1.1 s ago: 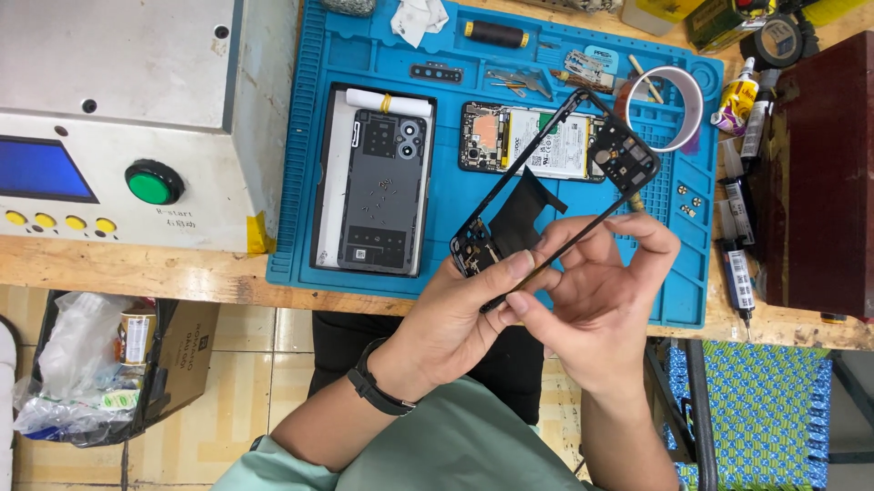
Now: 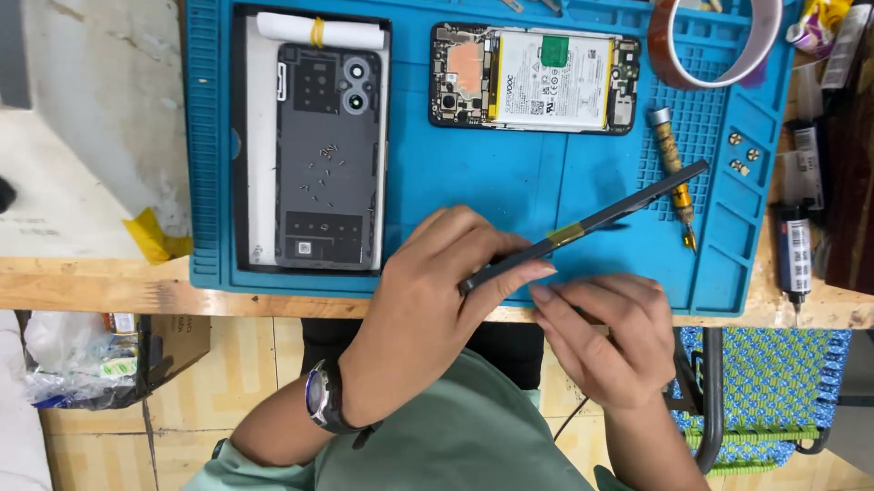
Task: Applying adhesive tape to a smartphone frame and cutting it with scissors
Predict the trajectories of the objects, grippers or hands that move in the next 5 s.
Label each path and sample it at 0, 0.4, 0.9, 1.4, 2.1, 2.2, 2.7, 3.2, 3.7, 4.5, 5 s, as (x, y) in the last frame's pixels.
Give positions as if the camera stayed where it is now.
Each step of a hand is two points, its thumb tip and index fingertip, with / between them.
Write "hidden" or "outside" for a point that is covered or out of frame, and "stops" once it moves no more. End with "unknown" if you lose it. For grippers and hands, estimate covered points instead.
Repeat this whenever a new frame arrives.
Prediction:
black smartphone mid-frame: (584, 226) (595, 228) (600, 235) (603, 237) (606, 242) (605, 242) (604, 240) (605, 240) (602, 239) (594, 227) (753, 302)
left hand: (541, 275)/(526, 254) (527, 258)/(521, 247) (518, 237)/(527, 245) (518, 231)/(528, 240) (520, 233)/(532, 243) (518, 232)/(530, 241) (517, 231)/(529, 244) (517, 236)/(530, 245) (525, 242)/(531, 248) (541, 272)/(516, 262) (559, 313)/(528, 371)
right hand: (536, 308)/(545, 291) (541, 296)/(536, 285) (552, 287)/(541, 289) (554, 295)/(544, 292) (553, 286)/(554, 286) (555, 285)/(555, 285) (555, 286)/(552, 285) (541, 315)/(537, 315) (527, 321)/(539, 319) (520, 326)/(543, 316) (768, 472)/(810, 455)

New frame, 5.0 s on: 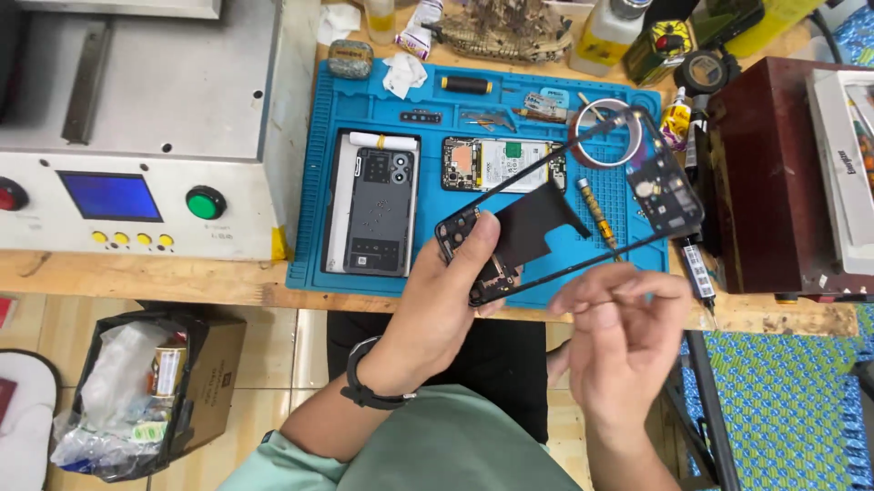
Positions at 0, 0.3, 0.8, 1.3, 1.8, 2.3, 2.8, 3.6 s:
black smartphone mid-frame: (569, 210) (543, 196) (536, 209) (541, 208) (627, 257) (616, 257) (493, 297) (441, 229)
left hand: (494, 221)/(489, 267) (469, 230)/(513, 283) (462, 235)/(507, 278) (446, 263)/(466, 258) (565, 290)/(545, 297) (564, 293)/(549, 294) (467, 305)/(462, 310) (340, 295)/(332, 272)
right hand: (606, 303)/(629, 298) (541, 337)/(588, 333) (507, 334)/(580, 335) (601, 310)/(601, 272) (628, 380)/(634, 369) (571, 379)/(606, 385) (537, 359)/(565, 314) (455, 291)/(490, 215)

